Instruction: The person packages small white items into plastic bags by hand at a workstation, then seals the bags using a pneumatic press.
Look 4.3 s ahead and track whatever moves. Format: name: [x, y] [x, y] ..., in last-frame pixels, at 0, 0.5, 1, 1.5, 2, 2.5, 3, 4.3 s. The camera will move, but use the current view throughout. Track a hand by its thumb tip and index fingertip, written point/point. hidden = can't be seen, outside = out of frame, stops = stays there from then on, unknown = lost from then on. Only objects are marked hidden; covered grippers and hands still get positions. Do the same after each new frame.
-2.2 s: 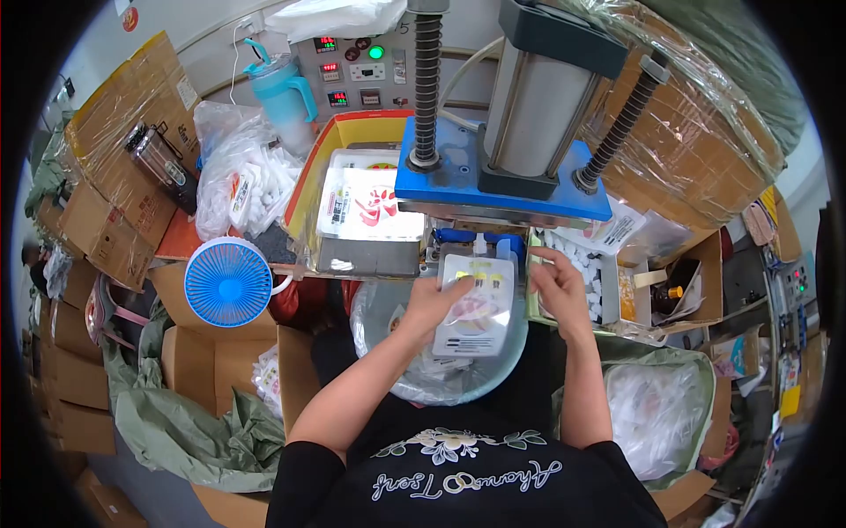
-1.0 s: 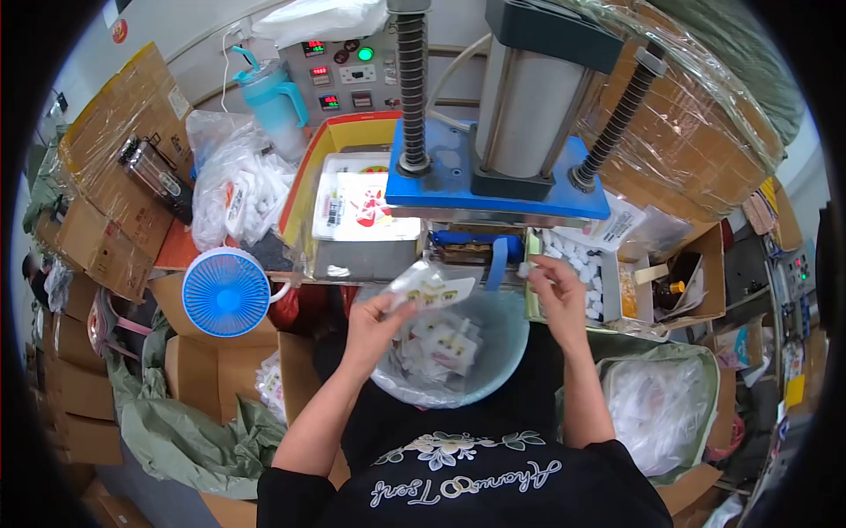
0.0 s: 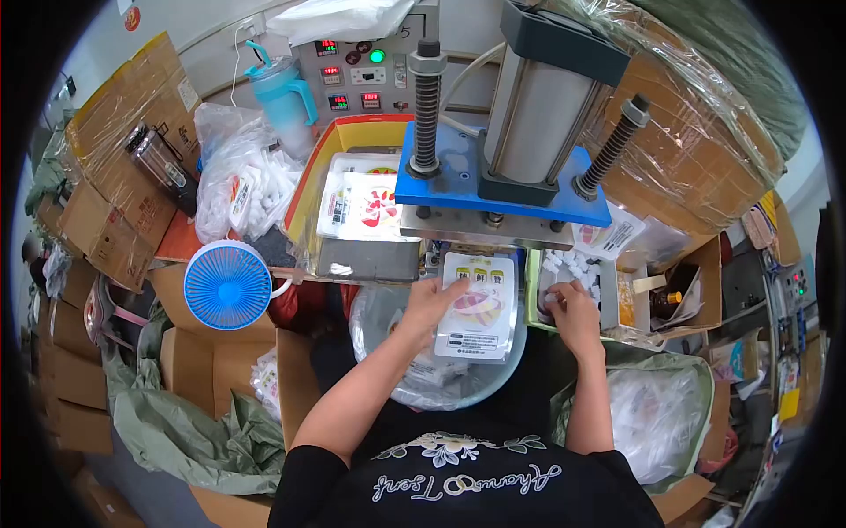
white printed pouch: [476, 306] [441, 362] [441, 362] [441, 362] hidden hidden hidden hidden
white printed pouch: [370, 206] [369, 254] [438, 309] [453, 335] [478, 306] [475, 300] [475, 300] hidden
white printed pouch: hidden [370, 203] [370, 203] [370, 203] [370, 203] [370, 203] [374, 249] [478, 309]
white plastic spout: hidden hidden [491, 287] [478, 316] [479, 247] [473, 284] [466, 320] hidden
white plastic spout: hidden hidden hidden hidden hidden hidden [587, 261] [481, 249]
left hand: [467, 280]/[472, 287] [390, 295]/[381, 260] [432, 314]/[431, 314] [438, 337]/[436, 336] [471, 278]/[474, 284] [421, 243]/[421, 244] [377, 281]/[380, 262] [465, 282]/[469, 293]
right hand: [553, 303]/[555, 293] [559, 282]/[558, 277] [494, 296]/[494, 279] [479, 316]/[473, 306] [575, 283]/[592, 258] [559, 272]/[563, 265] [599, 261]/[588, 256] [578, 263]/[567, 249]

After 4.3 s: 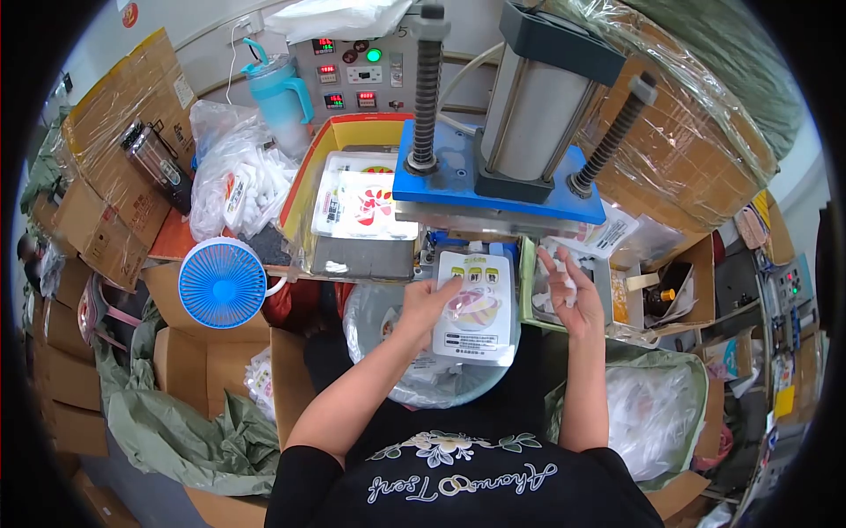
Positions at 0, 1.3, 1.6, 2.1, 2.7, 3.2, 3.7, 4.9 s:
white printed pouch: [473, 306] [441, 363] hidden hidden hidden hidden hidden hidden
white printed pouch: [366, 203] [444, 336] [460, 312] [465, 290] [465, 290] hidden hidden hidden
white printed pouch: hidden [365, 203] [365, 203] [365, 203] [375, 263] [444, 320] [452, 334] [470, 306]
white printed pouch: hidden hidden hidden hidden [367, 203] [367, 203] [367, 203] [373, 261]
white plastic spout: hidden [472, 318] [474, 257] [471, 277] [468, 301] hidden hidden hidden
white plastic spout: hidden hidden hidden hidden hidden [485, 287] [475, 298] [476, 254]
left hand: [460, 279]/[465, 290] [438, 340]/[435, 337] [455, 300]/[455, 307] [428, 253]/[421, 251] [385, 286]/[383, 274] [432, 322]/[432, 324] [438, 332]/[435, 334] [374, 285]/[377, 274]
right hand: [573, 260]/[561, 246] [471, 316]/[463, 311] [527, 267]/[522, 255] [579, 255]/[570, 242] [560, 268]/[549, 254] [494, 284]/[486, 278] [473, 303]/[466, 290] [542, 272]/[531, 264]

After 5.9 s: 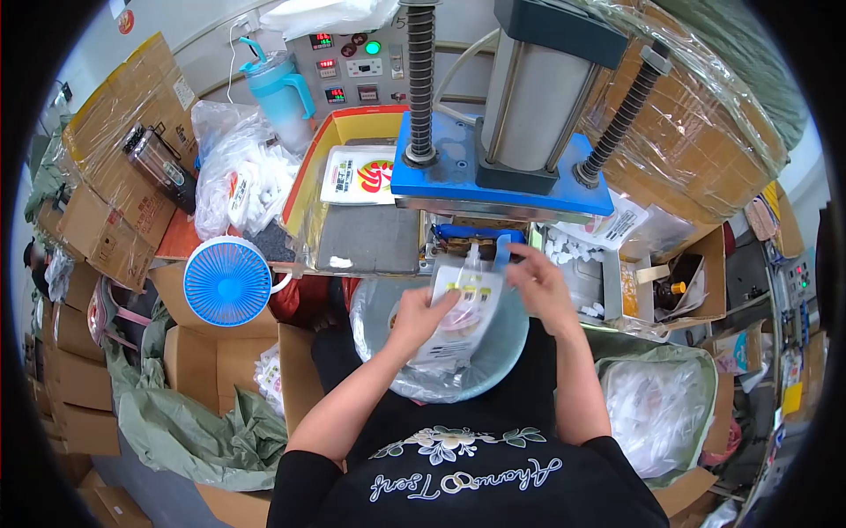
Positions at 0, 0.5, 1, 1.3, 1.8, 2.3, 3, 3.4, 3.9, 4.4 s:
white printed pouch: [460, 314] [470, 284] [427, 332] [427, 332] [427, 332] hidden hidden hidden hidden hidden
stack of printed pouches: [364, 176] [364, 176] [373, 178] [368, 212] [366, 219] stops
white printed pouch: hidden hidden hidden hidden [348, 234] [458, 320] [470, 305] [418, 333] [418, 333] hidden
white printed pouch: hidden hidden hidden hidden hidden [369, 221] [369, 221] [357, 221] [347, 222] [451, 328]
white plastic spout: hidden hidden hidden hidden [557, 256] [485, 290] [477, 238] hidden hidden hidden
left hand: [458, 295]/[459, 299] [446, 252]/[446, 261] [379, 161]/[371, 146] [377, 198]/[367, 176] [362, 285]/[379, 258] [443, 326]/[442, 326] [477, 274]/[481, 279] [401, 256]/[381, 224] [380, 280]/[380, 269] [438, 336]/[439, 328]
right hand: [507, 277]/[502, 254] [579, 257]/[571, 247] [566, 252]/[575, 243] [563, 251]/[566, 241] [558, 260]/[559, 249] [495, 295]/[493, 279] [561, 300]/[563, 277] [556, 275]/[556, 267] [580, 270]/[577, 263] [480, 315]/[478, 305]

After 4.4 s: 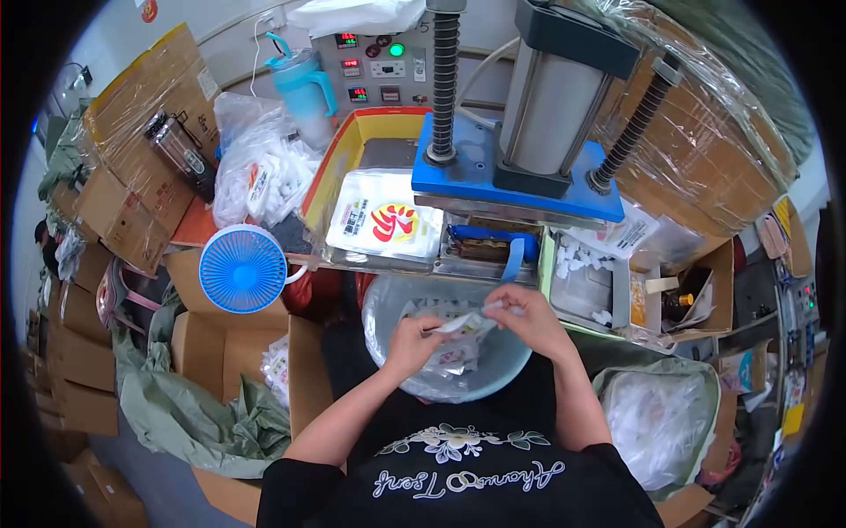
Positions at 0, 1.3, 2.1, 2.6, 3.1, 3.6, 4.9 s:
white printed pouch: [461, 326] [485, 291] hidden hidden hidden hidden hidden
white printed pouch: [386, 222] [402, 253] [494, 302] [493, 290] [493, 290] hidden hidden
white printed pouch: hidden [385, 218] [385, 218] [384, 220] [417, 276] [467, 329] [474, 333]
white printed pouch: hidden hidden hidden hidden [388, 230] [388, 230] [443, 309]
white plastic spout: hidden [563, 264] [495, 241] [492, 259] [488, 277] hidden hidden
left hand: [448, 334]/[449, 326] [403, 275]/[403, 266] [485, 278]/[485, 281] [430, 249]/[412, 230] [410, 291]/[416, 276] [461, 329]/[457, 330] [454, 318]/[453, 315]
right hand: [490, 315]/[489, 304] [567, 269]/[566, 259] [561, 269]/[569, 242] [580, 259]/[570, 256] [561, 267]/[546, 262] [495, 306]/[487, 291] [498, 286]/[484, 280]

